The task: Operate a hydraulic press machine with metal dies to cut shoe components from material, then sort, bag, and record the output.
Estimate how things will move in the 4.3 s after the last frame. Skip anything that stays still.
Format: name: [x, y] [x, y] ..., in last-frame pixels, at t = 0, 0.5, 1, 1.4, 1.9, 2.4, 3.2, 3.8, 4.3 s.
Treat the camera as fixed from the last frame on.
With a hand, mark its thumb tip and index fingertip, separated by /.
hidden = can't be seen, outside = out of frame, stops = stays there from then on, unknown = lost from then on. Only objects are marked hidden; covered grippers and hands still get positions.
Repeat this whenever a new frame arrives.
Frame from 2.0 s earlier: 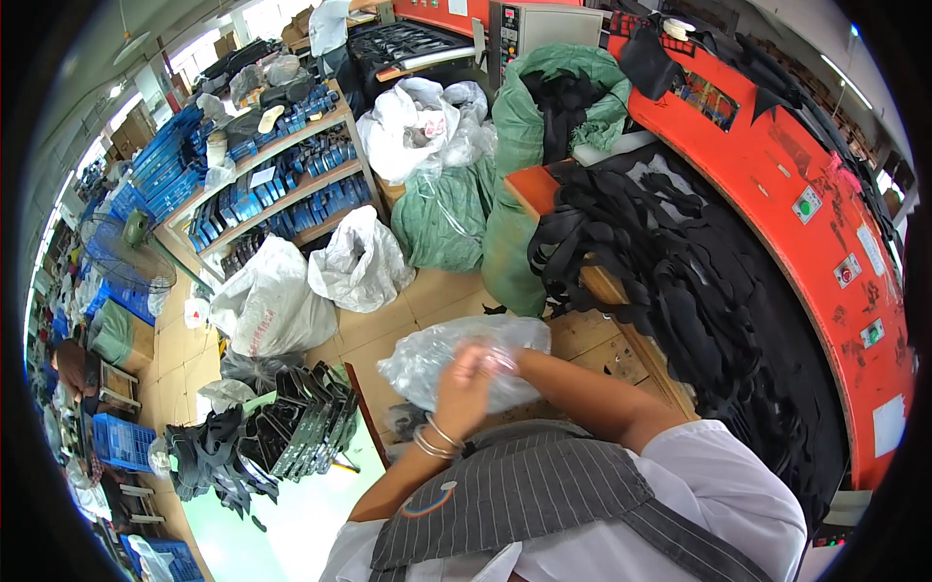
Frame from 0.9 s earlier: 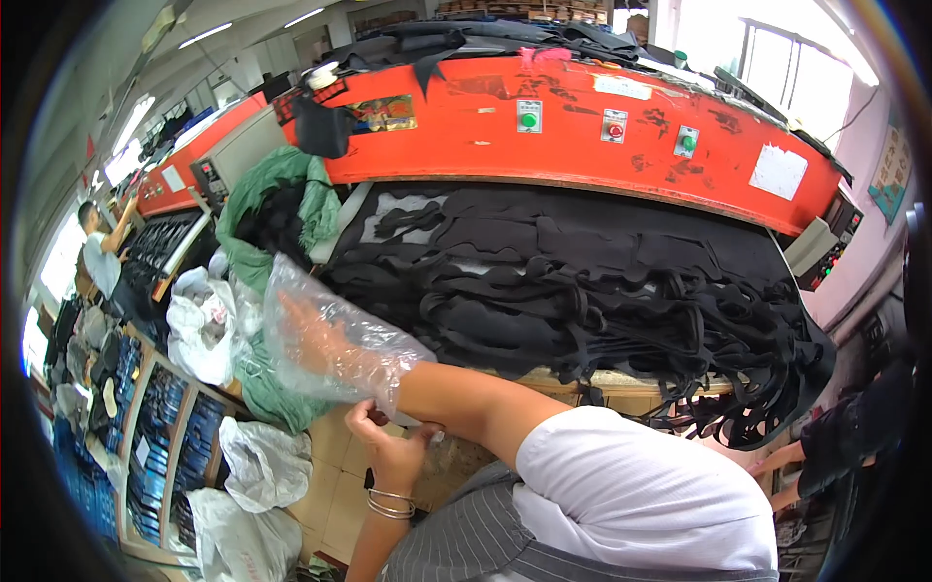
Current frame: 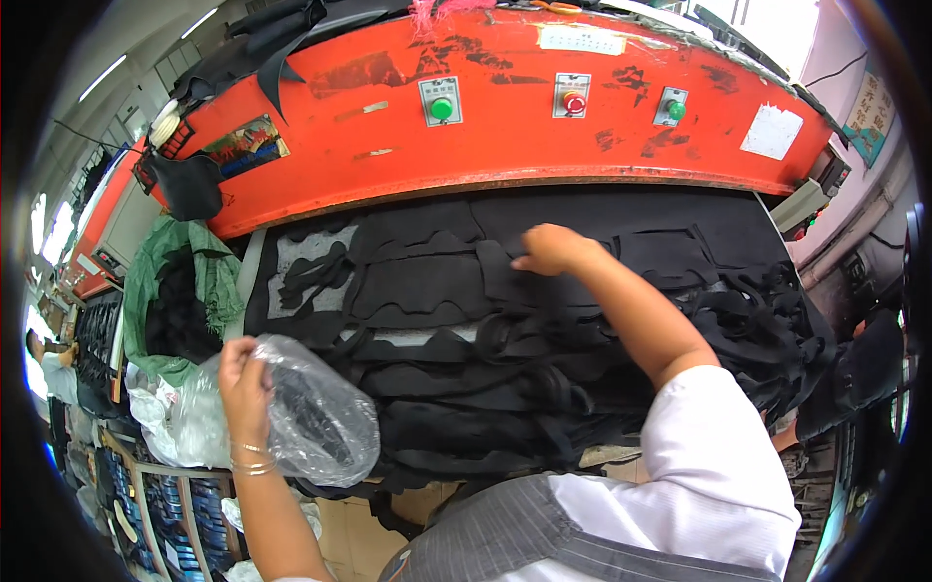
clear plastic bag: [299, 412] [319, 412] stops
stack of black cut pieces: [419, 285] [419, 285] [440, 287] [451, 285] [413, 282] [363, 310] [374, 327] [374, 332] [422, 361]
left hand: [261, 352]/[258, 345] [432, 271]/[427, 277] [439, 280]/[433, 259] [443, 280]/[432, 262] [412, 270]/[390, 261] [373, 307]/[382, 295] [398, 355]/[398, 323] [406, 352]/[405, 320] [432, 384]/[436, 344]
right hand: [517, 270]/[535, 255] [548, 258]/[556, 260] [558, 266]/[559, 262] [584, 341]/[585, 303] [634, 283]/[585, 268] [380, 255]/[406, 260] [487, 211]/[490, 210] [495, 216]/[500, 217] [489, 169]/[467, 207]

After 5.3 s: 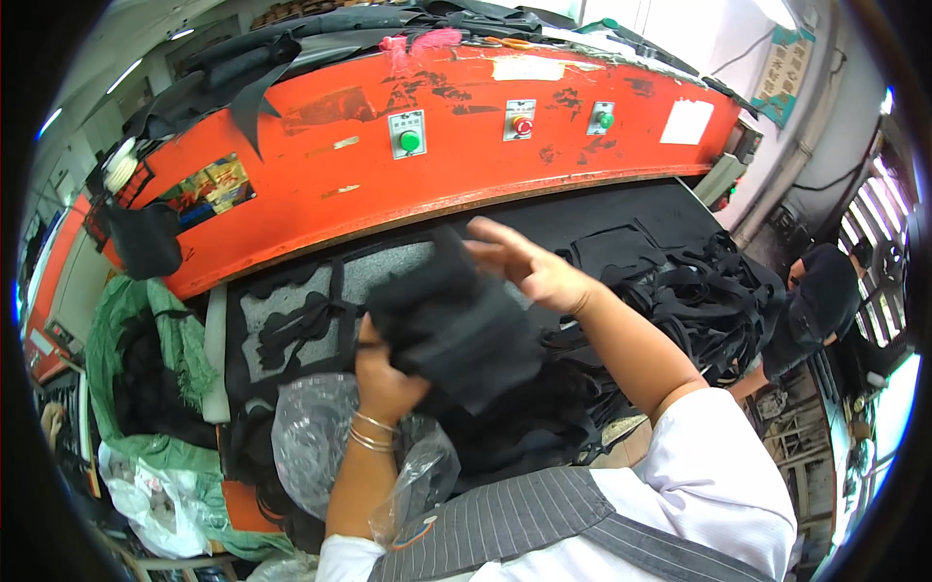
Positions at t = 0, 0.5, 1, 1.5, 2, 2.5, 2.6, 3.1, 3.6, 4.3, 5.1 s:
stack of black cut pieces: [454, 332] [304, 235] [314, 171] [585, 248] [665, 300] [656, 320] [660, 320] [659, 311] [650, 314] [643, 323] [643, 324]
left hand: [437, 363]/[423, 325] [295, 273]/[291, 254] [260, 160]/[281, 151] [572, 283]/[554, 216] [655, 330]/[654, 266] [645, 343]/[634, 299] [647, 342]/[640, 301] [647, 324]/[655, 288] [650, 368]/[661, 332] [651, 369]/[649, 340] [652, 373]/[646, 339]
right hand: [521, 300]/[477, 228] [458, 315]/[431, 223] [419, 393]/[397, 369] [619, 235]/[613, 232] [599, 233]/[596, 231] [607, 236]/[601, 232] [610, 237]/[605, 232] [653, 288]/[635, 273] [644, 236]/[638, 215] [637, 232]/[629, 231] [634, 235]/[629, 236]

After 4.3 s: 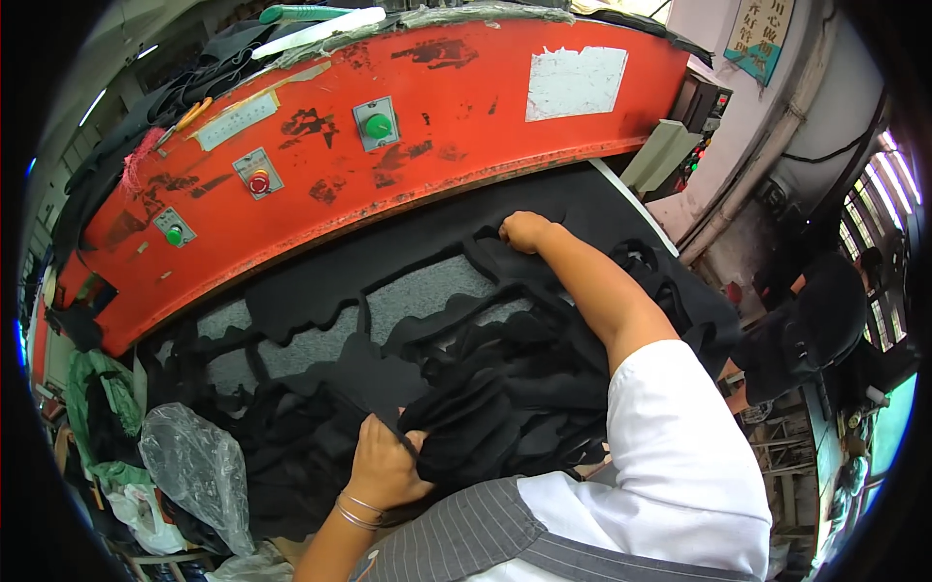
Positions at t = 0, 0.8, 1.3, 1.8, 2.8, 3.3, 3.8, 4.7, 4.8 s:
stack of black cut pieces: [430, 407] [433, 408] [428, 406] [393, 384] [386, 388] [357, 389] [381, 356] [238, 499] [238, 500]
left hand: [435, 466]/[427, 435] [440, 469]/[426, 431] [442, 462]/[425, 430] [413, 445]/[362, 403] [327, 383]/[365, 367] [323, 403]/[321, 376] [338, 380]/[340, 362] [182, 497]/[186, 482] [181, 500]/[188, 487]
right hand: [513, 244]/[504, 243] [508, 249]/[504, 249] [513, 252]/[515, 236] [712, 255]/[702, 251] [393, 387]/[380, 368] [350, 408]/[332, 378] [389, 386]/[380, 393] [219, 479]/[213, 482] [225, 492]/[219, 489]

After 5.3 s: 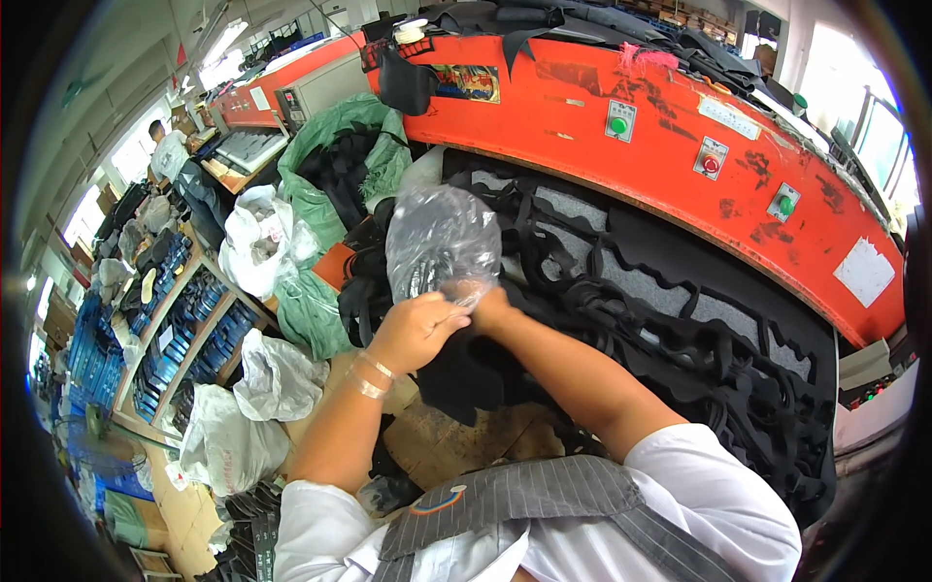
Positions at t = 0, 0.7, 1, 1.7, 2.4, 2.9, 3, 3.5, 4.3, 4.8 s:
clear plastic bag: [443, 247] [514, 228] [528, 216] [531, 172] [538, 219] [567, 247] [531, 253] [380, 461] [382, 578] [379, 567]
stack of black cut pieces: [459, 342] [509, 319] [539, 305] [553, 266] hidden hidden hidden [373, 470] outside [379, 573]
left hand: [463, 316]/[462, 310] [504, 332]/[487, 322] [504, 292]/[491, 275] [509, 288]/[497, 268] [480, 278]/[474, 278] [549, 365]/[539, 371] [532, 384]/[513, 389] [440, 500]/[436, 491] [392, 574]/[381, 572] outside

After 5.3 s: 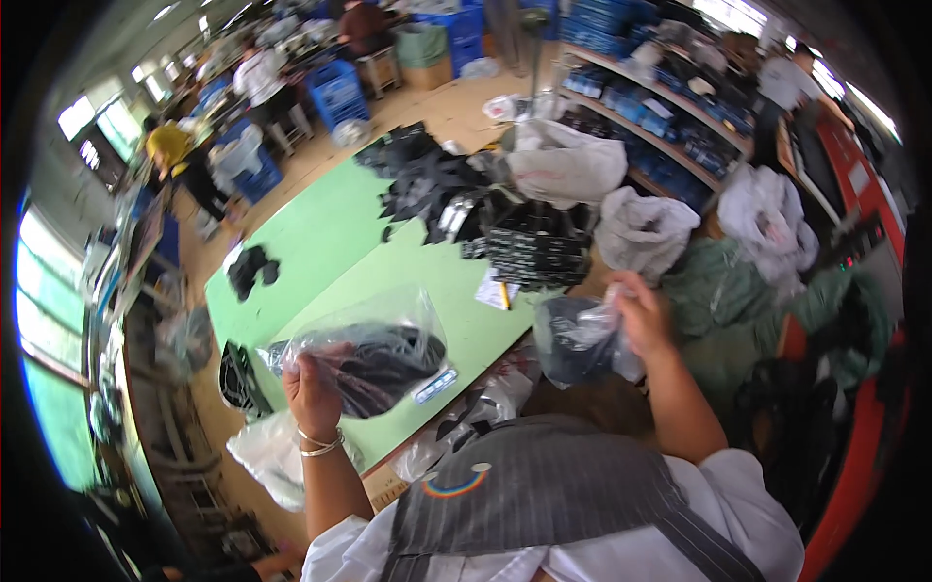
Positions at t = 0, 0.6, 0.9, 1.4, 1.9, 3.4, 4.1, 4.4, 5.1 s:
clear plastic bag: [582, 338] [623, 368] [643, 377] [612, 409] [627, 391] [635, 344] [595, 318] [562, 326] [513, 312]
stack of black cut pieces: [578, 342] [631, 371] [651, 380] [643, 388] [636, 395] [642, 349] [605, 322] [565, 329] [507, 316]
clear bag filled with black pieces: [371, 361] [503, 343] [523, 342] [528, 350] [529, 359] [590, 387] [530, 403] [532, 410] [473, 412]
left hand: [302, 357]/[327, 356] [527, 329]/[554, 330] [558, 371]/[569, 336] [576, 384]/[598, 353] [587, 341]/[585, 349] [624, 312]/[626, 295] [530, 371]/[533, 369] [538, 353]/[546, 335] [480, 360]/[467, 338]
right hand: [614, 295]/[608, 272] [528, 385]/[547, 333] [574, 354]/[585, 346] [588, 364]/[598, 360] [609, 342]/[617, 340] [648, 279]/[647, 262] [550, 327]/[536, 322] [552, 332]/[533, 336] [479, 353]/[481, 347]

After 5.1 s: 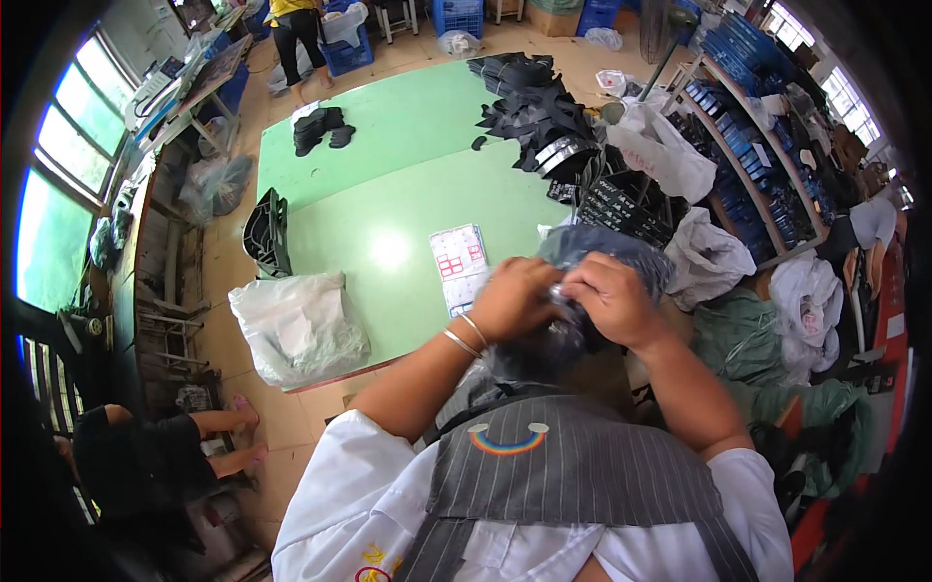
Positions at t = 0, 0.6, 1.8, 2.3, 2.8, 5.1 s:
clear plastic bag: [612, 262] [419, 182] [425, 189] stops
stack of black cut pieces: [612, 262] [422, 181] [429, 188] stops
clear bag filled with black pieces: [534, 343] [366, 223] [390, 228] stops
yellow pen: [575, 248] [575, 248] [553, 249] [494, 270] [494, 275] [493, 279]
left hand: [556, 295]/[553, 269] [425, 232]/[435, 217] [456, 316]/[457, 293] stops
right hand: [571, 286]/[574, 281] [566, 363]/[568, 360] [545, 276]/[552, 259] [503, 270]/[498, 272] [473, 275]/[483, 276] [476, 273]/[486, 281]

